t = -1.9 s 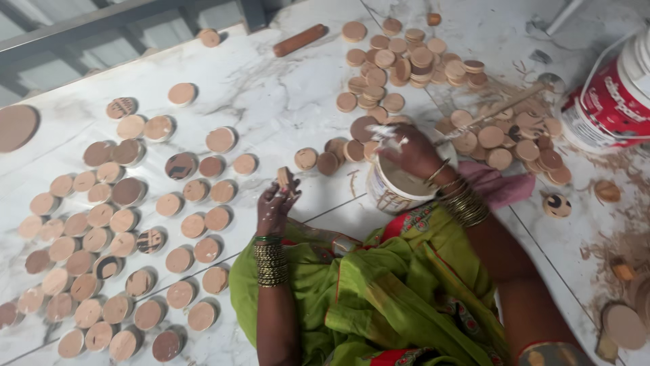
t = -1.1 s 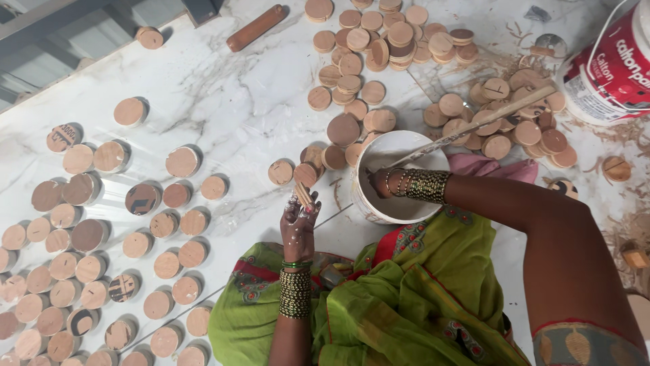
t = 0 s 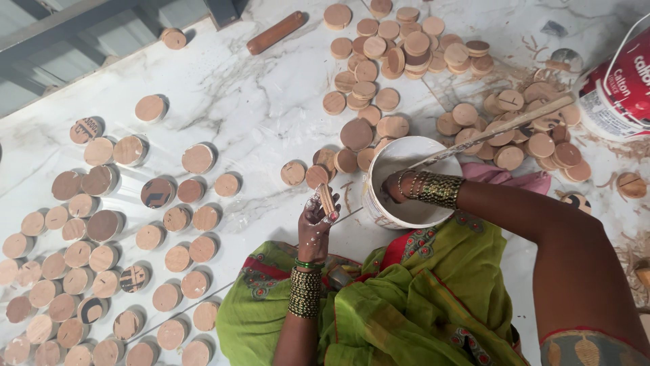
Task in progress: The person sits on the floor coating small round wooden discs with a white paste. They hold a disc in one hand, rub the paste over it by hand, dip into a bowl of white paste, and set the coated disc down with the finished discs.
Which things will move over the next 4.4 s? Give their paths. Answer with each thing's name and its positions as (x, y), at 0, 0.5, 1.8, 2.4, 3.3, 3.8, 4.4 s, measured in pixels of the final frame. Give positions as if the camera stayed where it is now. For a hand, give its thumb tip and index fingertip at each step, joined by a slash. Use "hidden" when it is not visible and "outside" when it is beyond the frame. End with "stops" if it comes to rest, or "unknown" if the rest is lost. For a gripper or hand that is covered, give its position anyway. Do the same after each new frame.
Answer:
small round wooden disc: (326, 199) (344, 196) (345, 188) (346, 186) (342, 183) (347, 182) (342, 179)
left hand: (336, 214)/(326, 192) (355, 215)/(339, 186) (356, 207)/(341, 176) (354, 203)/(343, 176) (352, 199)/(341, 178) (358, 204)/(347, 179) (351, 193)/(343, 180)
right hand: (399, 198)/(392, 196) (416, 158)/(410, 160) (373, 197)/(355, 183) (370, 184)/(354, 169) (374, 203)/(357, 188) (368, 179)/(357, 161) (372, 197)/(351, 182)

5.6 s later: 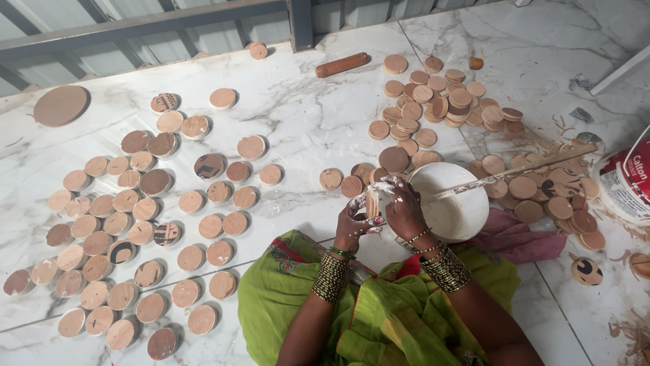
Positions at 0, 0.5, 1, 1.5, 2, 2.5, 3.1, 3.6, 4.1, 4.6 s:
small round wooden disc: (372, 202) (369, 203) (374, 204) (370, 202) (372, 205) (374, 203) (371, 200) (366, 200) (358, 204) (364, 206)
left hand: (377, 218)/(370, 197) (376, 218)/(367, 197) (382, 225)/(370, 190) (378, 220)/(367, 189) (378, 223)/(371, 194) (376, 217)/(371, 194) (377, 215)/(370, 196) (370, 214)/(362, 195) (365, 219)/(356, 198) (372, 222)/(363, 198)
right hand: (391, 204)/(383, 186) (394, 221)/(384, 199) (399, 196)/(387, 180) (397, 220)/(383, 203) (396, 203)/(390, 193) (397, 205)/(387, 185) (398, 213)/(386, 193) (413, 212)/(409, 209) (404, 203)/(404, 211) (398, 227)/(408, 234)

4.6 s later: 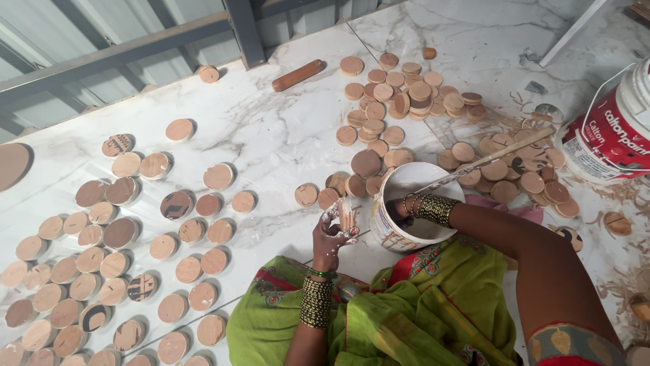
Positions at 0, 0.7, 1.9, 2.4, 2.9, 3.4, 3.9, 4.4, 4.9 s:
right hand: (383, 227)/(395, 232) (423, 188)/(418, 188) (376, 215)/(359, 199) (381, 212)/(363, 196) (378, 207)/(360, 191) (380, 231)/(357, 214) (369, 214)/(352, 199) (373, 203)/(362, 191) (381, 227)/(355, 218)

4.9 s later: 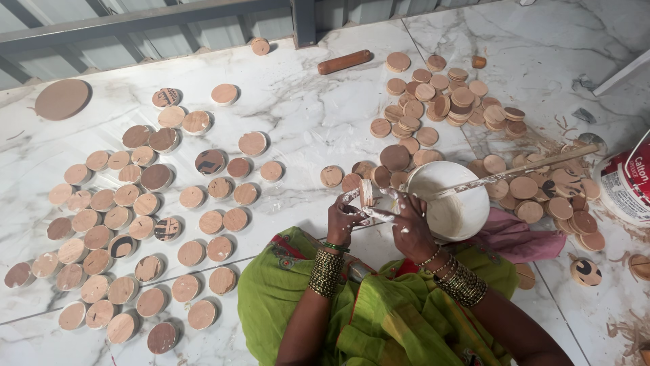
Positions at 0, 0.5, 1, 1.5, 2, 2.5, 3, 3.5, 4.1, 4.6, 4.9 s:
small round wooden disc: (366, 194) (369, 198) (377, 209) (374, 191) (352, 187) stops
left hand: (366, 211)/(359, 192) (372, 215)/(364, 193) (376, 225)/(372, 198) (379, 202)/(365, 184) (359, 196)/(349, 183) (354, 200)/(343, 190) (358, 195)/(345, 187) (356, 199)/(341, 188) (357, 198)/(339, 190) (353, 202)/(339, 191) (357, 197)/(339, 191)
right hand: (397, 222)/(374, 208) (395, 210)/(383, 195) (388, 210)/(368, 185) (381, 196)/(386, 172) (369, 207)/(375, 180) (345, 218)/(354, 186) (379, 192)/(372, 198) (355, 216)/(359, 192) (357, 210)/(366, 180) (351, 221)/(350, 193) (366, 206)/(369, 181)

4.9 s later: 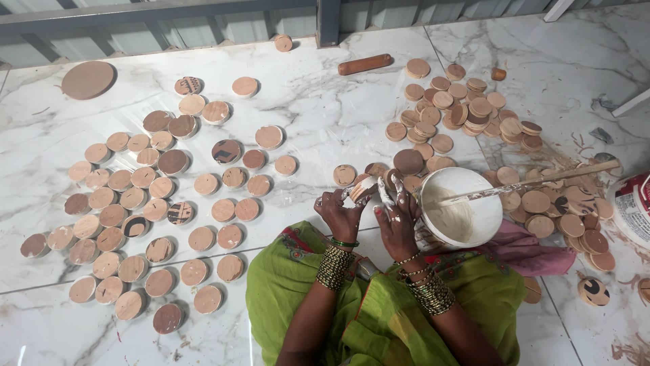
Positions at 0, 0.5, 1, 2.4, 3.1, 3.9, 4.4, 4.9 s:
small round wooden disc: (363, 188) (362, 191) (375, 188) (382, 191) (378, 192) (380, 196) (375, 193) (375, 192)
left hand: (367, 198)/(350, 191) (366, 198)/(351, 193) (371, 194)/(361, 183) (376, 198)/(372, 186) (381, 197)/(357, 182) (381, 207)/(366, 191) (378, 203)/(362, 189) (377, 203)/(361, 190)
right hand: (376, 207)/(381, 182) (369, 209)/(375, 183) (408, 211)/(421, 199) (425, 223)/(430, 222) (466, 190)/(465, 189) (408, 199)/(405, 195) (403, 203)/(402, 186) (401, 206)/(400, 186)

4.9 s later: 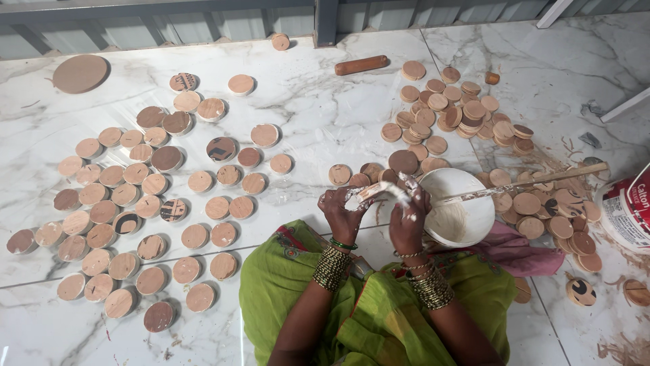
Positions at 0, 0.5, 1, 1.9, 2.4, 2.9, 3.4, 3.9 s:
right hand: (396, 206)/(394, 186) (379, 219)/(367, 194) (384, 210)/(380, 185) (378, 216)/(366, 196) (376, 218)/(365, 201) (381, 208)/(380, 194) (413, 205)/(419, 191) (404, 219)/(409, 207)

